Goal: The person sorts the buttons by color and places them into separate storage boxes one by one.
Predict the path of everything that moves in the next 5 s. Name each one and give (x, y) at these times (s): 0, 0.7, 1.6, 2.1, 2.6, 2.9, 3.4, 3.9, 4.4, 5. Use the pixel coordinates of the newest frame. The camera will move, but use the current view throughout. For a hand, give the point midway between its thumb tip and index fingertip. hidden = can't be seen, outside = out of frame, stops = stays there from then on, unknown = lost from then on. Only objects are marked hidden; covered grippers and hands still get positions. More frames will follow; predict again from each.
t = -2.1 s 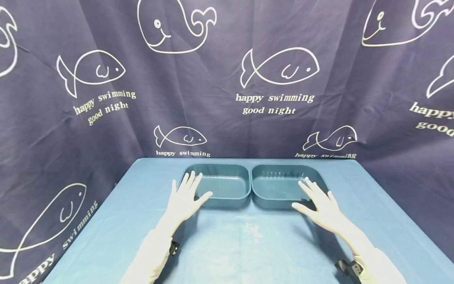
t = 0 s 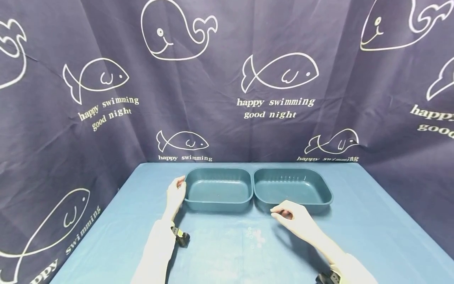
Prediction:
small pink button: (262, 240) (262, 240) (262, 240) (262, 240) (262, 240) (262, 240) (263, 240) (263, 236) (264, 227) (257, 210)
right hand: (278, 215) (270, 226) (270, 242) (268, 241) (270, 242) (267, 241) (269, 241) (269, 237) (268, 227) (262, 211)

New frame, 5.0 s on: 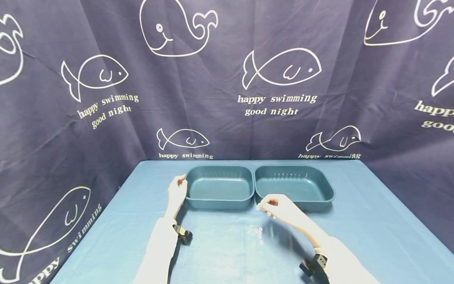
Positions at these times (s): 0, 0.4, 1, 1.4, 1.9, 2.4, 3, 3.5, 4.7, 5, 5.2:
small pink button: (258, 208) (253, 198) (244, 188) (240, 184) (236, 183) (230, 181) (225, 181) (224, 181) stops
right hand: (264, 209) (258, 199) (249, 189) (245, 184) (241, 184) (235, 183) (231, 182) stops

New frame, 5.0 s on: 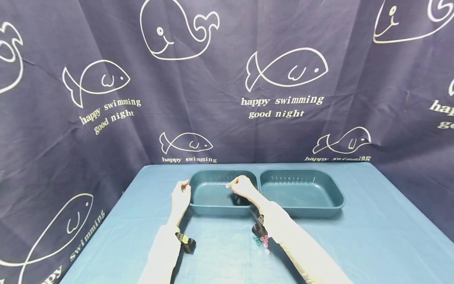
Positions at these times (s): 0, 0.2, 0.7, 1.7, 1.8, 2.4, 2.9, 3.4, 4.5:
small pink button: (227, 186) (226, 189) (228, 198) stops
right hand: (233, 189) (234, 190) (234, 186) (246, 193) (247, 195) (253, 211) (261, 219) (266, 224) (271, 237)

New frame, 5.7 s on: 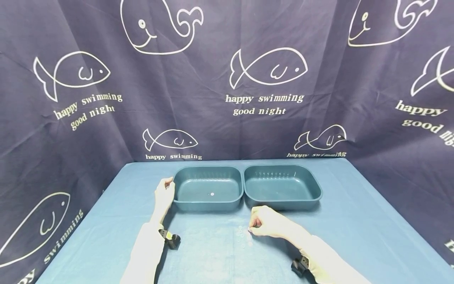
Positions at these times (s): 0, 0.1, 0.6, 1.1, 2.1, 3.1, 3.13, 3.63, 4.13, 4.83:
small pink button: (250, 230) (250, 229) (250, 226) (247, 218) (235, 201) (225, 190) (225, 190) (222, 188) (220, 187) (216, 189)
right hand: (255, 232) (255, 231) (256, 226) (254, 220) (240, 203) (231, 192) (231, 192) (227, 189) (225, 189) (222, 189)

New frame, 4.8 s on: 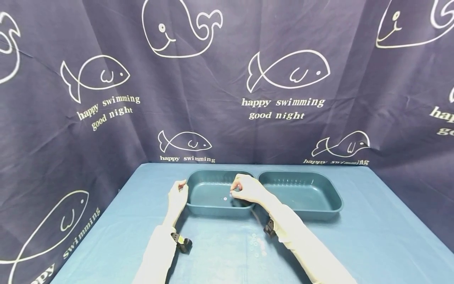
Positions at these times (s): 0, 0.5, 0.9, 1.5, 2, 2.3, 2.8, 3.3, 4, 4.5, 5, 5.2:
right hand: (236, 194) (237, 195) (240, 194) (248, 203) (253, 214) (257, 217) (260, 229) (263, 235) (268, 242) (267, 245) stops

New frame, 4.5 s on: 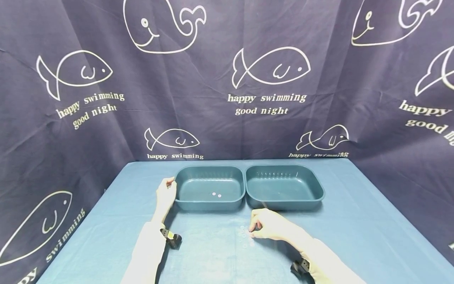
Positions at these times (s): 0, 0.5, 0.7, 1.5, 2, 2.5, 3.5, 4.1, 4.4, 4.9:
small pink button: (250, 234) (250, 235) (250, 234) (250, 222) (247, 212) (241, 201) (227, 191) (223, 188) stops
right hand: (255, 236) (254, 236) (254, 236) (255, 224) (252, 215) (245, 204) (231, 194) (227, 190) stops

